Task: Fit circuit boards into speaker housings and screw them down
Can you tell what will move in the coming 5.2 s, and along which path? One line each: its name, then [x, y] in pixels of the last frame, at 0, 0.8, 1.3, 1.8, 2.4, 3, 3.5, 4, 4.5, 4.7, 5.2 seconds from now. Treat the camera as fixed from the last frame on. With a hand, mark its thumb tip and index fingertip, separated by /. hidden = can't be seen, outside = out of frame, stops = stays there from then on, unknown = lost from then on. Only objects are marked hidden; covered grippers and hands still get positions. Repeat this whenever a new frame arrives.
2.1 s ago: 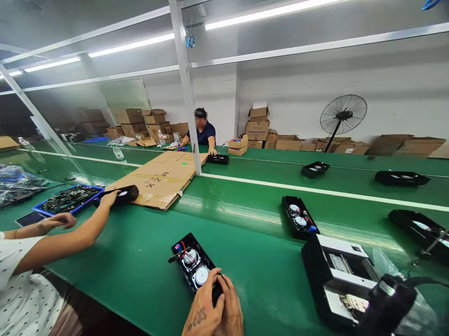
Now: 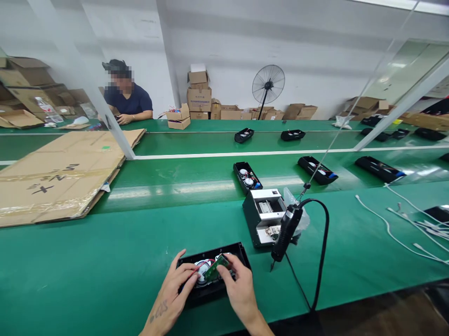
black speaker housing: [213, 273] [214, 270] [215, 271] [215, 271] [212, 255] [212, 253] [212, 255] [216, 269] [219, 265] [222, 262] [223, 261]
black corded electric screwdriver: [286, 232] [286, 232] [286, 232] [286, 232] [286, 232] [286, 232] [286, 232] [287, 232] [310, 239] [339, 237] [304, 238]
small green circuit board: [216, 268] [209, 283] [206, 289] [206, 288] hidden hidden hidden [223, 276] stops
left hand: [194, 276]/[199, 278] [196, 300]/[200, 286] [196, 295]/[204, 287] [200, 296]/[206, 288] [205, 273]/[196, 269] [204, 274]/[193, 264] [204, 277]/[198, 269] [211, 293]/[202, 293] [212, 285]/[205, 287] [212, 280]/[208, 284] [217, 282]/[210, 283]
right hand: [218, 266]/[216, 259] [216, 285]/[207, 292] [213, 298]/[205, 297] [214, 295]/[204, 297] [207, 272]/[200, 259] [205, 274]/[201, 257] [206, 274]/[201, 261] [289, 231]/[298, 224] [289, 230]/[295, 232] [302, 224]/[313, 219] [277, 235]/[284, 227]

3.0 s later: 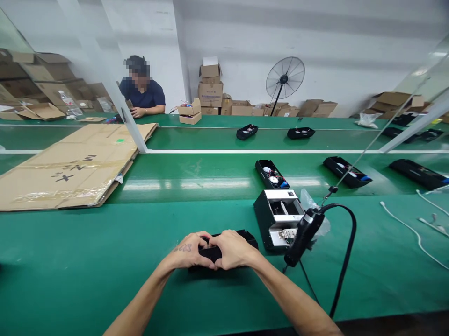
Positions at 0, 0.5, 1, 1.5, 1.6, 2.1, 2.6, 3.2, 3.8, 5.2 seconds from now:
black speaker housing: [221, 250] [222, 252] [225, 267] [228, 263] [231, 260] stops
black corded electric screwdriver: [303, 237] [303, 237] [303, 236] [331, 246] [368, 248] [327, 245] [270, 270] [250, 279] hidden [292, 260]
left hand: [213, 270]/[203, 259] [213, 273]/[206, 264] [220, 289]/[211, 289] [220, 281]/[214, 283] [220, 277]/[217, 280] [226, 280]/[218, 280] [231, 279]/[230, 273] [229, 276]/[235, 264] [228, 278]/[225, 277] [228, 281]/[224, 279]
right hand: [214, 270]/[210, 253] [215, 271]/[210, 257] [306, 235]/[316, 228] [307, 234]/[313, 236] [324, 229]/[336, 225] [295, 239]/[302, 231] [237, 270]/[242, 253] [220, 280]/[225, 274] unknown

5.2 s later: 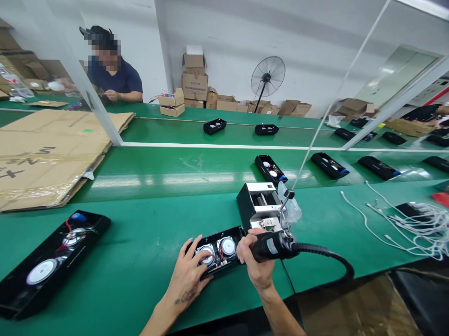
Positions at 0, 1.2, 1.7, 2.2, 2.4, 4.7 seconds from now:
black speaker housing: [217, 252] [216, 250] [217, 252] [216, 242] [220, 240] [207, 169]
black corded electric screwdriver: [269, 246] hidden [291, 262] [292, 239] [283, 231] [283, 231]
left hand: [211, 273]/[207, 271] [212, 274]/[207, 275] [211, 272]/[207, 271] [206, 247]/[197, 247] [205, 244]/[196, 243] unknown

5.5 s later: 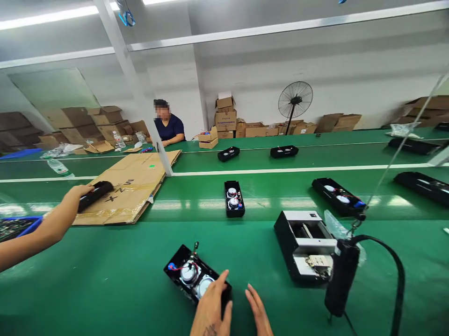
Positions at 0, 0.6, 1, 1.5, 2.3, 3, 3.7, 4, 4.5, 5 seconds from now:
black speaker housing: [196, 278] [247, 293] [249, 293] [248, 296] [249, 298] [248, 298] [248, 297] [250, 299] [251, 298] [247, 275]
small green circuit board: [195, 251] [235, 264] [238, 263] [238, 267] [240, 309] [246, 321] [246, 306] [241, 314] [240, 312] hidden
left hand: [225, 300]/[226, 274] [215, 288]/[213, 275] [224, 288]/[227, 291] [222, 294]/[225, 303] [223, 290]/[229, 290] [228, 314]/[220, 274] [226, 310]/[224, 281] [223, 313]/[232, 306] [227, 316]/[239, 309] [236, 281]/[227, 275]
right hand: [243, 319]/[240, 297] [290, 328]/[270, 275] [285, 291]/[279, 274] [243, 277]/[236, 268] [254, 316]/[242, 320] [257, 319]/[247, 321] [257, 309]/[245, 308] [253, 319]/[247, 322] [251, 324]/[240, 315] [245, 284]/[235, 267]

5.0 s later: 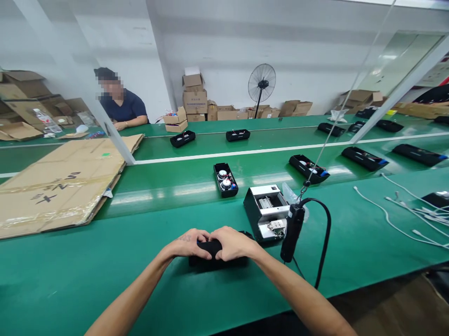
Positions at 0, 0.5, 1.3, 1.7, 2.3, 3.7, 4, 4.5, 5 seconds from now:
black speaker housing: [220, 251] [219, 251] [220, 250] [220, 249] [221, 250] [224, 263] [224, 268] [225, 260] [228, 259]
black corded electric screwdriver: [292, 233] [292, 233] [292, 233] [292, 233] [292, 233] [292, 233] [298, 233] [333, 233] [309, 238]
left hand: [210, 258]/[201, 256] [210, 262]/[202, 254] [210, 259]/[203, 252] [211, 258]/[204, 252] [210, 261]/[202, 253] [212, 290]/[211, 282] [207, 289]/[208, 290] [213, 276]/[212, 281] [219, 280]/[216, 281]
right hand: [218, 259]/[209, 247] [217, 262]/[212, 250] [214, 261]/[214, 251] [213, 260]/[211, 248] [212, 251]/[210, 248] [247, 255]/[241, 243] [291, 228]/[297, 225] [300, 223]/[313, 220] [281, 235]/[288, 227]

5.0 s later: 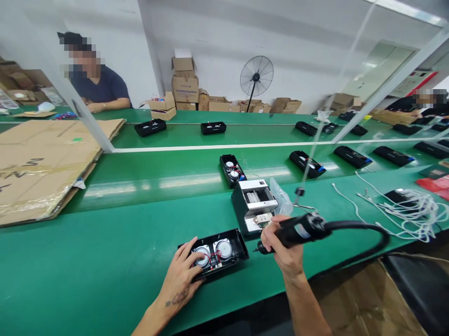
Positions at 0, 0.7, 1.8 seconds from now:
black corded electric screwdriver: [293, 232] [243, 259] hidden
left hand: [203, 274]/[200, 276] [206, 275]/[207, 271] [196, 272]/[199, 275]
right hand: [266, 230]/[273, 221] [211, 270]/[218, 254] unknown

